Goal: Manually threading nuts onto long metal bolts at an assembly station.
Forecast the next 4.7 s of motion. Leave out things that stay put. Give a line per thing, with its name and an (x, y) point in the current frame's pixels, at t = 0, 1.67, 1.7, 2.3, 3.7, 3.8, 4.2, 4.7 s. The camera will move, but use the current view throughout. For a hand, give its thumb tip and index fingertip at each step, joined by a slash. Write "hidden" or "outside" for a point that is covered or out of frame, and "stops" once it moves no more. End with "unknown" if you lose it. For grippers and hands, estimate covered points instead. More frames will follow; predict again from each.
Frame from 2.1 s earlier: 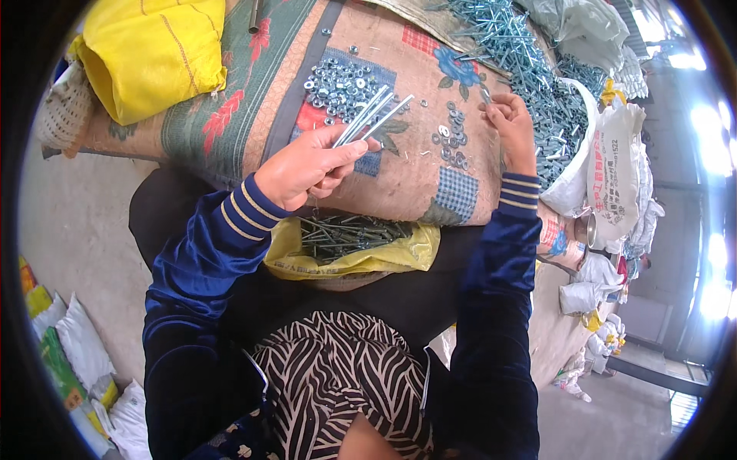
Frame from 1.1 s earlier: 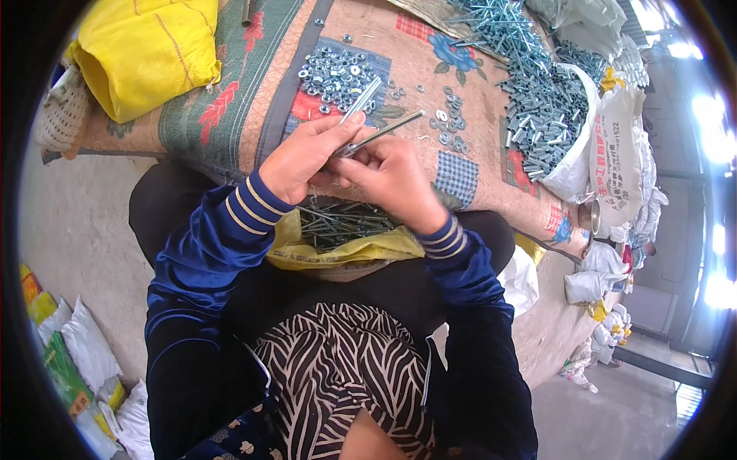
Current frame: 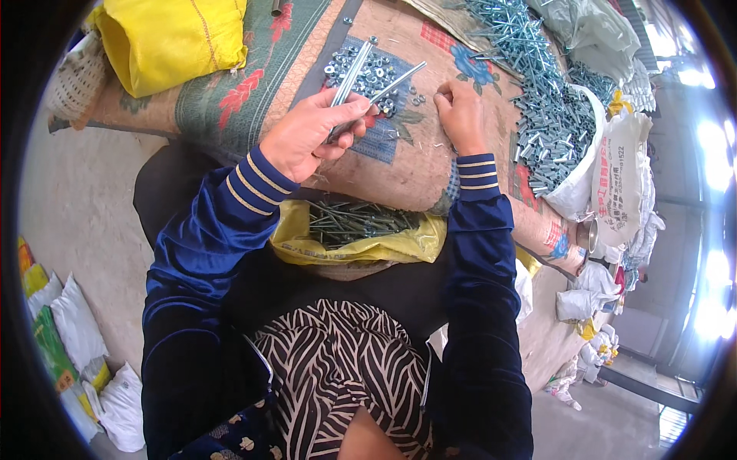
long metal bolt: (378, 97) (388, 110) (386, 108) (395, 106) (433, 121) (428, 119) (441, 127) (434, 123)
long metal bolt: (355, 76) (361, 89) (359, 87) (355, 82) (386, 104) (393, 113) stops
long metal bolt: (350, 75) (357, 87) (356, 85) (350, 82) (383, 101) (391, 110) stops
short metal sleeve: (342, 129) (354, 143) (353, 142) hidden (403, 130) (396, 127) (406, 134) (398, 130)
small hex nut: hidden (434, 68) (431, 67) (444, 87) (423, 123) (421, 121) (430, 130) (425, 125)
left hand: (365, 104)/(365, 110) (375, 113)/(386, 123) (374, 112)/(385, 121) (372, 115)/(372, 116) (392, 139)/(385, 140) (388, 138)/(381, 140) (394, 142)/(391, 145) (390, 141)/(384, 142)
right hand: (436, 97)/(441, 90) (440, 77)/(449, 53) (436, 76)/(446, 49) (448, 91)/(446, 87) (448, 105)/(434, 109) (436, 112)/(432, 118) (459, 112)/(445, 94) (433, 117)/(431, 110)

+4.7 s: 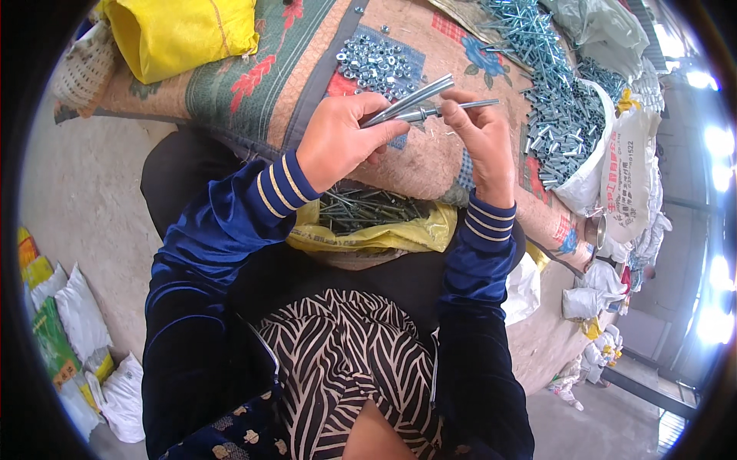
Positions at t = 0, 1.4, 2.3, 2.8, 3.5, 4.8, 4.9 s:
long metal bolt: (411, 102) (409, 102) (407, 101) (417, 131) (409, 119) stops
long metal bolt: (408, 99) (406, 99) (394, 90) (403, 106) (394, 94) stops
short metal sleeve: hidden hidden (523, 127) (458, 117) (455, 109) (468, 115) (468, 111)
left hand: (403, 126)/(397, 128) (406, 132)/(397, 130) (395, 111)/(403, 116) (405, 135)/(408, 140) (400, 121)/(401, 131) stops
right hand: (446, 104)/(444, 98) (467, 98)/(455, 84) (518, 131)/(524, 129) (465, 116)/(463, 95) (457, 119)/(462, 91) (476, 118)/(470, 98) (475, 118)/(470, 99)

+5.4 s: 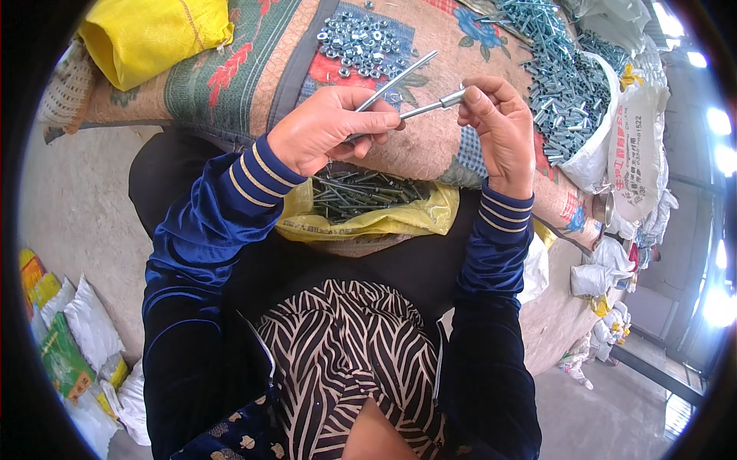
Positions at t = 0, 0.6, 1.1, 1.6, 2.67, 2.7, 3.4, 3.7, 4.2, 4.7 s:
long metal bolt: (405, 115) (399, 114) (383, 76) (372, 63) (383, 85) (383, 83) (379, 74) (378, 66) (369, 50) (388, 63)
long metal bolt: (391, 84) (391, 75) (371, 51) (359, 41) (375, 62) (374, 60) (363, 51) (358, 46) (347, 29) (369, 42)
short metal sleeve: (454, 98) (368, 128) (346, 108) (339, 97) (345, 111) (345, 110) (339, 106) (338, 103) (330, 89) (347, 96)
small hex nut: hidden hidden hidden (422, 59) (432, 52) (430, 50) hidden hidden hidden (432, 36)
left hand: (396, 116)/(395, 122) (395, 103)/(399, 117) (373, 77)/(378, 90) (363, 67)/(369, 77) (376, 82)/(383, 95) (375, 81)/(383, 95) (369, 79)/(372, 82) (366, 76)/(367, 79) (355, 58)/(356, 62) (375, 68)/(377, 75)
right hand: (472, 91)/(468, 82) (456, 88)/(451, 90) (471, 95)/(477, 89) (432, 60)/(432, 51) (439, 58)/(444, 43) (437, 57)/(444, 40) (437, 79)/(442, 72) (476, 53)/(475, 50) (481, 30)/(486, 27) (440, 40)/(427, 34)

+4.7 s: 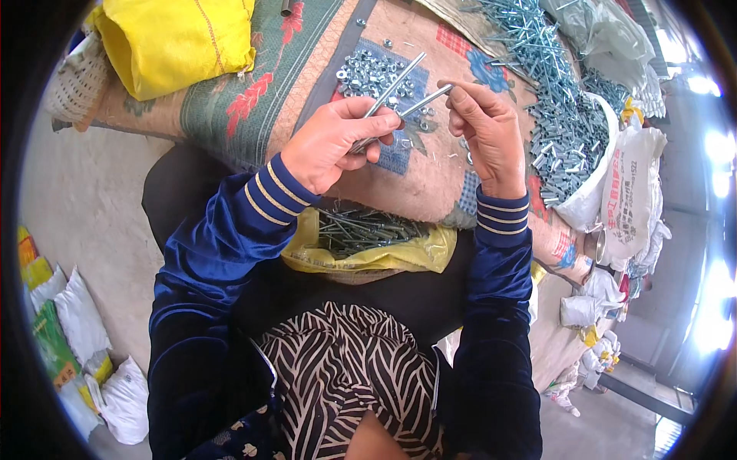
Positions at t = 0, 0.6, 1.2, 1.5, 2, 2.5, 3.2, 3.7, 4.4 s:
long metal bolt: (405, 114) (419, 135) (412, 142) (438, 134) (464, 134) (460, 132) (454, 131) hidden hidden
long metal bolt: (389, 91) (402, 111) (389, 95) (405, 110) (414, 124) (402, 115) (408, 124) (395, 105) (430, 154)
short metal sleeve: (364, 143) (376, 160) (382, 152) (398, 147) (428, 143) (421, 141) (416, 142) hidden hidden
short metal sleeve: hidden hidden hidden hidden hidden hidden hidden (543, 151) (500, 131)
small hex nut: (448, 89) (470, 110) (455, 130) (429, 136) (451, 136) (444, 135) (434, 137) hidden hidden
left hand: (393, 118)/(394, 124) (405, 135)/(403, 138) (396, 116)/(404, 125) (396, 125)/(402, 141) (412, 143)/(409, 152) (407, 143)/(404, 145) (405, 149)/(401, 150) (380, 119)/(395, 126) (408, 170)/(421, 173)
right hand: (456, 93)/(444, 85) (481, 107)/(478, 95) (452, 130)/(454, 119) (441, 128)/(430, 125) (467, 127)/(457, 118) (468, 110)/(456, 105) (458, 125)/(452, 111) (528, 146)/(537, 152) (509, 136)/(506, 123)

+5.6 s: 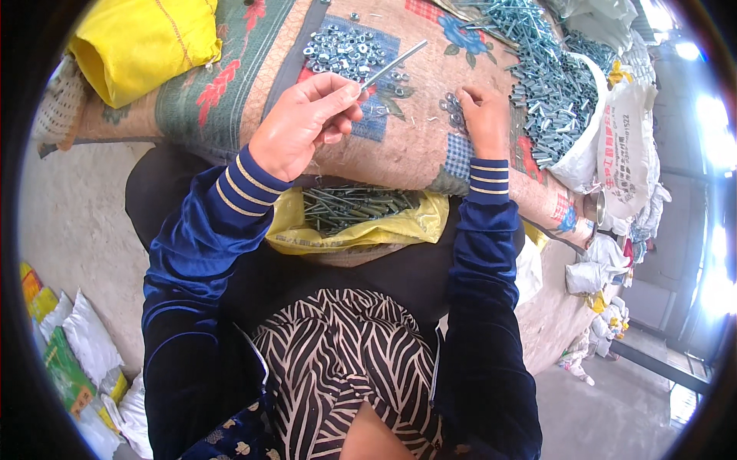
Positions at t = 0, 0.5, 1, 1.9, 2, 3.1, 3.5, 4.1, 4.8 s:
long metal bolt: (380, 74) (366, 64) (361, 62) (378, 85) (376, 83) (413, 98) (424, 94) (418, 92) (415, 98)
short metal sleeve: hidden hidden hidden hidden hidden (376, 121) (385, 106) (381, 108) (378, 116)
small hex nut: hidden hidden (401, 86) (422, 54) (415, 49) (409, 98) (409, 97) (404, 98) hidden
left hand: (354, 88)/(363, 97) (342, 78)/(352, 87) (342, 78)/(348, 86) (362, 101)/(369, 109) (361, 97)/(367, 105) (367, 108)/(374, 138) (370, 111)/(365, 116) (370, 119)/(360, 120) (371, 127)/(355, 120)
right hand: (464, 92)/(466, 91) (466, 94)/(477, 94) (405, 93)/(406, 87) (427, 70)/(431, 58) (423, 69)/(425, 56) (424, 75)/(407, 74) (443, 65)/(427, 70) (431, 76)/(426, 67) (397, 103)/(399, 104)

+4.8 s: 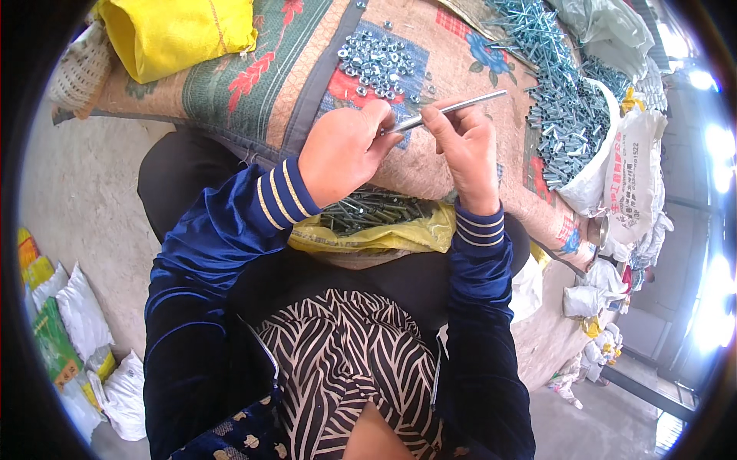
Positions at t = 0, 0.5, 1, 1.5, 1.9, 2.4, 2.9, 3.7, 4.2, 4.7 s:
pile of hex nuts: (375, 62) (375, 62) (391, 74) (395, 69) stops
left hand: (400, 134)/(384, 126) (354, 7)/outside (367, 44)/(371, 36) (480, 171)/(488, 162) (505, 200)/(515, 196) (496, 214)/(509, 204) (491, 203)/(508, 195) (488, 202)/(506, 196) (495, 199)/(512, 190) (501, 196)/(517, 191)
right hand: (426, 114)/(427, 115) (423, 66)/(427, 46) (411, 87)/(420, 65) (505, 306)/(505, 301) (454, 295)/(452, 298) (400, 154)/(400, 150) (423, 247)/(422, 244) unknown

